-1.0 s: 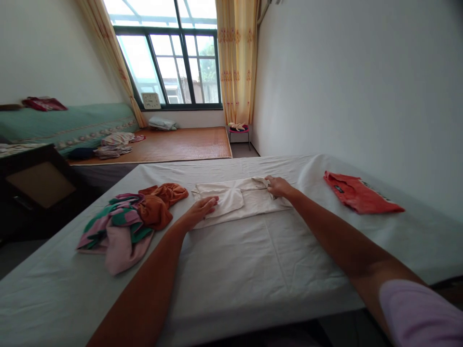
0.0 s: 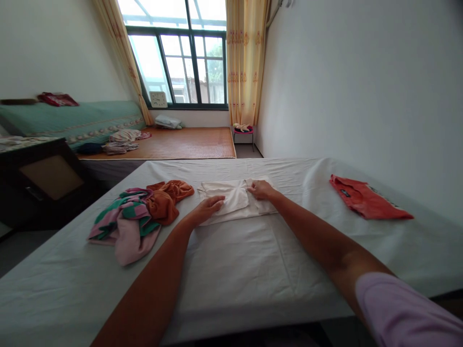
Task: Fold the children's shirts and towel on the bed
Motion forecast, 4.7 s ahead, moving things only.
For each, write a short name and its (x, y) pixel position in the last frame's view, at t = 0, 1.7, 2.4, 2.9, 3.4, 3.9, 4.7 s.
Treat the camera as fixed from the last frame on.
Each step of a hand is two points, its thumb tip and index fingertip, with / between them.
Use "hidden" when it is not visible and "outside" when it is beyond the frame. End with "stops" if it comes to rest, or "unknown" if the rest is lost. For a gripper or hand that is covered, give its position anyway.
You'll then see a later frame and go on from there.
white child's shirt with black and yellow print: (239, 201) (217, 208) (220, 203) (218, 204) (222, 204) (228, 201) (362, 169)
right hand: (250, 186)/(254, 188) (205, 189)/(206, 181) (216, 201)/(214, 194) (220, 196)/(218, 190) (232, 197)/(236, 186) (239, 195)/(238, 191) (374, 172)/(368, 164)

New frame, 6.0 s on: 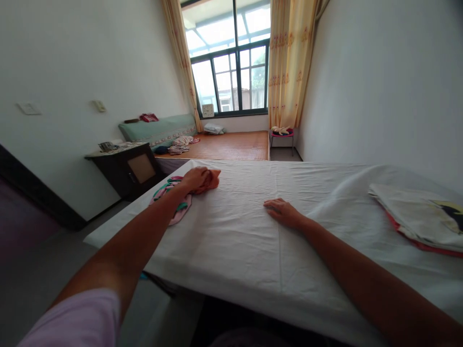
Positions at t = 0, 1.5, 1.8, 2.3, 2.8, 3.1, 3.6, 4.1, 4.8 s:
orange Mickey Mouse T-shirt: hidden (246, 197) (247, 198) (250, 199) (257, 180) (254, 196) (257, 195) (257, 204) (266, 222)
right hand: (269, 210)/(263, 205) (288, 193)/(290, 184) (298, 191)/(291, 186) (301, 198)/(297, 193) (296, 161)/(301, 154) (277, 199)/(276, 187) (289, 208)/(284, 203) (300, 200)/(299, 204) (303, 195)/(304, 187)

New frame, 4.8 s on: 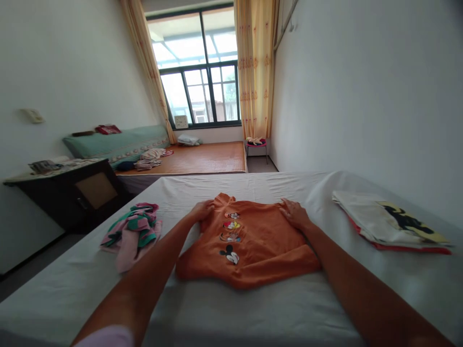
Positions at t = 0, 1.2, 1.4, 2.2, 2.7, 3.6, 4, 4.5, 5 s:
orange Mickey Mouse T-shirt: (250, 242) (254, 245) (255, 243) (249, 230) (245, 219) (243, 208) (241, 211) (244, 211) (245, 212)
left hand: (214, 208)/(215, 203) (209, 211)/(215, 208) (209, 211)/(215, 207) (208, 191)/(214, 186) (199, 243)/(209, 235) (206, 213)/(205, 206) (202, 223)/(208, 220) (230, 230)/(233, 217) (215, 221)/(213, 211)
right hand: (281, 209)/(281, 200) (285, 207)/(286, 203) (287, 207)/(288, 200) (282, 189)/(277, 185) (286, 247)/(278, 239) (284, 212)/(286, 201) (290, 216)/(284, 213) (258, 229)/(253, 217) (276, 218)/(276, 207)

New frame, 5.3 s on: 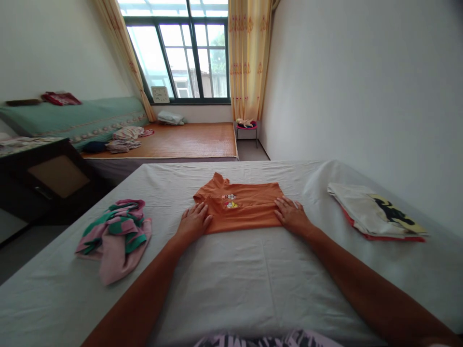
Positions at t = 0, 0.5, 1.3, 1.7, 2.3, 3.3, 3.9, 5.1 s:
left hand: (209, 216)/(209, 208) (210, 184)/(209, 181) (201, 221)/(203, 227) (200, 198)/(199, 192) (200, 199)/(201, 195) (227, 209)/(224, 200) (217, 211)/(209, 200) (212, 213)/(215, 216)
right hand: (277, 212)/(274, 202) (269, 185)/(268, 177) (292, 207)/(283, 209) (272, 206)/(267, 203) (282, 201)/(272, 195) (253, 211)/(248, 200) (270, 203)/(273, 194) (217, 229)/(217, 208)

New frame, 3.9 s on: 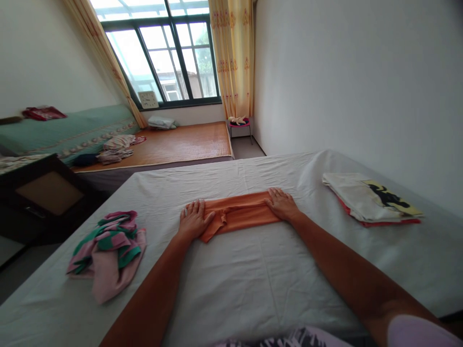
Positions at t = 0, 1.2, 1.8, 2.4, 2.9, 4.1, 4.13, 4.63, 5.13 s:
orange Mickey Mouse T-shirt: (236, 213) (237, 213) (238, 214) (238, 213) (239, 213) (236, 215) (237, 215) (208, 221) (212, 219)
left hand: (213, 214)/(204, 203) (206, 217)/(210, 219) (195, 213)/(199, 213) (208, 210)/(214, 204) (215, 216)/(217, 204) (189, 207)/(195, 202) (188, 207)/(194, 202) (193, 203)/(198, 202) unknown
right hand: (266, 200)/(268, 191) (213, 232)/(211, 212) (223, 214)/(226, 220) (212, 238)/(208, 221) (232, 209)/(232, 200) (278, 200)/(285, 200) (277, 200)/(284, 201) (205, 200)/(211, 202) (226, 181)/(223, 187)

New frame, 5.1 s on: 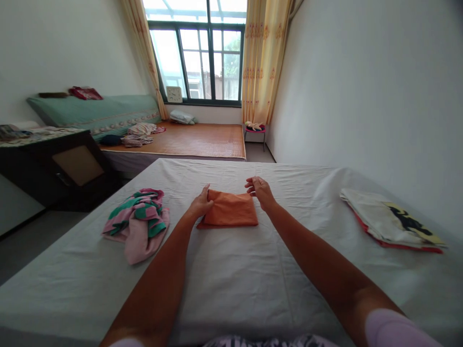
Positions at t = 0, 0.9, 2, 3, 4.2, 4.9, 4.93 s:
orange Mickey Mouse T-shirt: (233, 210) (238, 208) (254, 203) (254, 204) hidden (395, 216) (395, 216)
right hand: (253, 176)/(248, 182) (249, 200)/(250, 193) (253, 199)/(249, 192) (267, 195)/(269, 189) unknown

